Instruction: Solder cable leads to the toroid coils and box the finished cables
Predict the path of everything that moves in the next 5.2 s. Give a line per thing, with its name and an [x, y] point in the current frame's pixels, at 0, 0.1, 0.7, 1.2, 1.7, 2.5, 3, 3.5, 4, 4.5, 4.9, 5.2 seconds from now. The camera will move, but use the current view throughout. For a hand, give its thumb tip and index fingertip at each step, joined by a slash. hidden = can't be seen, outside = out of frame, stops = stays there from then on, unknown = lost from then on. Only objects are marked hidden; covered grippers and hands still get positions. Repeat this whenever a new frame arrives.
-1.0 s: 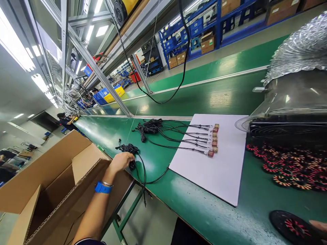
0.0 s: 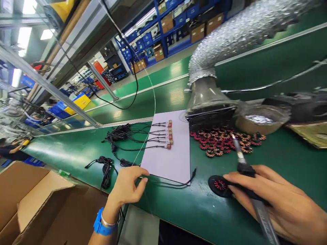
soldering iron: [256, 201] [255, 201] [260, 199] [242, 173] [242, 172] [238, 181] [239, 185] [243, 181] [239, 184] [244, 178] [241, 177] [245, 181]
bundled black cable: [126, 164] [129, 166] [137, 167] [143, 167] [155, 156] [162, 157] [162, 157] [153, 159] [157, 157] stops
thin silver solder wire: [155, 109] [155, 101] [151, 93] [168, 84] [158, 91] [154, 101] [152, 101] [155, 94] [157, 92] [155, 91] [159, 88] [158, 89]
left hand: [146, 179]/[150, 177] [159, 181]/[165, 180] [197, 173]/[197, 175] [207, 157]/[205, 171] [210, 167]/[205, 179] [209, 166]/[203, 178] [207, 164]/[202, 177] [214, 167]/[205, 175] [214, 167]/[204, 175] [212, 164]/[208, 174] [216, 169]/[202, 177] [218, 173]/[202, 180]
right hand: [234, 185]/[223, 176] [234, 188]/[222, 177] [239, 183]/[228, 177] [221, 167]/[216, 158] [219, 171]/[217, 156] [216, 168]/[219, 169] [218, 169]/[212, 167] [223, 177]/[219, 165] [214, 172]/[213, 165] [220, 173]/[219, 162] [219, 175]/[217, 163] [222, 176]/[220, 168]

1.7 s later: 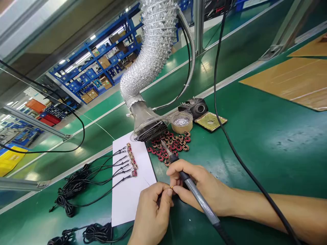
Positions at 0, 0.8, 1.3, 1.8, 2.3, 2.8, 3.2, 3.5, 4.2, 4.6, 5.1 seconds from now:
soldering iron: [190, 183] [192, 193] [193, 200] [193, 193] [193, 198] [193, 190] [191, 189] [194, 192] [198, 202] [199, 208] [197, 207]
thin silver solder wire: [102, 129] [100, 140] [99, 141] [99, 133] [100, 131] [98, 130] [101, 127] [101, 128] [97, 137] [94, 142] [99, 133]
left hand: [170, 188]/[173, 203] [168, 190]/[171, 203] [167, 188]/[171, 202] [171, 189]/[172, 199] [171, 190]/[170, 200] [169, 188]/[172, 196] [173, 191]/[170, 204] [176, 195]/[171, 207] [181, 205]/[184, 211] [174, 194]/[173, 209] [172, 193]/[174, 208]
right hand: [177, 189]/[168, 176] [174, 188]/[176, 189] [175, 189]/[169, 192] [182, 196]/[173, 187] [174, 193]/[169, 189] [178, 192]/[171, 183] [179, 194]/[171, 185] [181, 195]/[174, 189] [179, 197]/[172, 201] [182, 197]/[168, 199] [182, 195]/[167, 193]

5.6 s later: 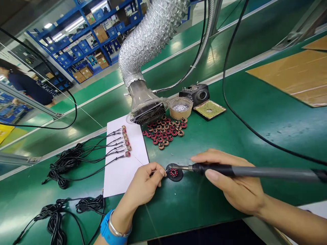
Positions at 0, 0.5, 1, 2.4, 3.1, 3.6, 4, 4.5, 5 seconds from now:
soldering iron: [234, 171] [225, 169] [223, 172] [213, 179] [187, 182] [187, 186] [249, 205] [249, 200] [248, 201]
thin silver solder wire: [93, 119] [95, 120] [96, 120] [96, 123] [96, 126] [95, 128] [95, 128] [97, 132] [99, 134]
left hand: [164, 168]/[165, 178] [165, 169]/[165, 179] [165, 169]/[166, 179] [166, 169]/[166, 179] [167, 170]/[167, 184] [169, 172]/[170, 183] stops
right hand: [206, 170]/[194, 164] [199, 169]/[193, 166] [200, 172]/[193, 169] [190, 168]/[178, 162] [175, 174]/[164, 171] [177, 176]/[164, 171] [216, 191]/[203, 173] [217, 195]/[207, 186] [218, 197]/[206, 187]

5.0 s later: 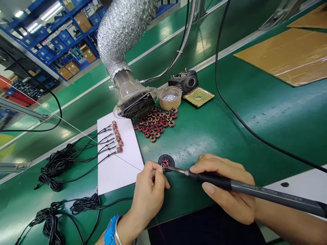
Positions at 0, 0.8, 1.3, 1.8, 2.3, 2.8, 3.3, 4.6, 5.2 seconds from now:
soldering iron: [232, 185] [239, 190] [233, 177] [180, 165] [183, 172] [185, 173] [191, 172] [232, 174] [237, 176]
black round holder disc: [166, 163] [166, 163] [166, 163] [164, 166] [165, 170] [165, 168] [166, 162] stops
bundled black cable: [85, 204] [86, 203] [86, 203] [85, 202] [84, 201] [84, 200] [87, 204] [91, 204] [92, 204]
thin silver solder wire: [83, 133] [84, 133] [84, 133] [83, 131] [81, 130] [82, 129] [83, 126] [88, 128] [89, 130]
right hand: [206, 184]/[194, 175] [211, 187]/[197, 177] [201, 165]/[193, 153] [166, 162]/[158, 166] [168, 165]/[158, 169] [167, 167]/[159, 168] [175, 163]/[163, 164] [204, 172]/[193, 164] [207, 175]/[196, 165]

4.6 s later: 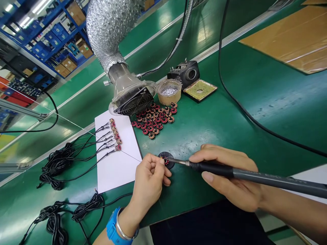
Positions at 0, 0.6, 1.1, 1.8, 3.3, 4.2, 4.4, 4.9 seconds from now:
soldering iron: [235, 174] [240, 176] [239, 175] [240, 175] [251, 140] [178, 160] [183, 165] [184, 150]
bundled black cable: [88, 206] [88, 206] [89, 206] [89, 205] [85, 209] [86, 204] [84, 205] [75, 214]
thin silver solder wire: [82, 128] [83, 130] [83, 129] [83, 129] [78, 128] [80, 131] [78, 128] [63, 104]
left hand: [166, 157]/[164, 166] [166, 157]/[164, 167] [167, 159]/[165, 167] [165, 159]/[164, 167] [165, 158]/[164, 167] [165, 168]/[162, 159] [165, 169]/[163, 159] [161, 168]/[161, 170]
right hand: [205, 171]/[193, 164] [208, 174]/[195, 165] [207, 174]/[195, 166] [207, 173]/[195, 164] [208, 135]/[199, 125] [172, 162]/[162, 160] [172, 160]/[166, 162] [174, 170]/[164, 151]

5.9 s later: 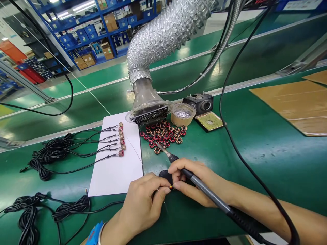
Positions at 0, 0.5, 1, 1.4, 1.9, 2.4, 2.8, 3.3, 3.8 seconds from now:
thin silver solder wire: [98, 101] [102, 100] [104, 99] [104, 99] [102, 99] [105, 99] [105, 99] [103, 100] [103, 102]
right hand: [178, 184]/[171, 175] [180, 188]/[170, 174] [180, 186]/[170, 174] [180, 189]/[170, 175] [177, 188]/[167, 169] [178, 190]/[167, 170] [179, 185]/[170, 170] [180, 192]/[170, 171] [177, 195]/[169, 168]

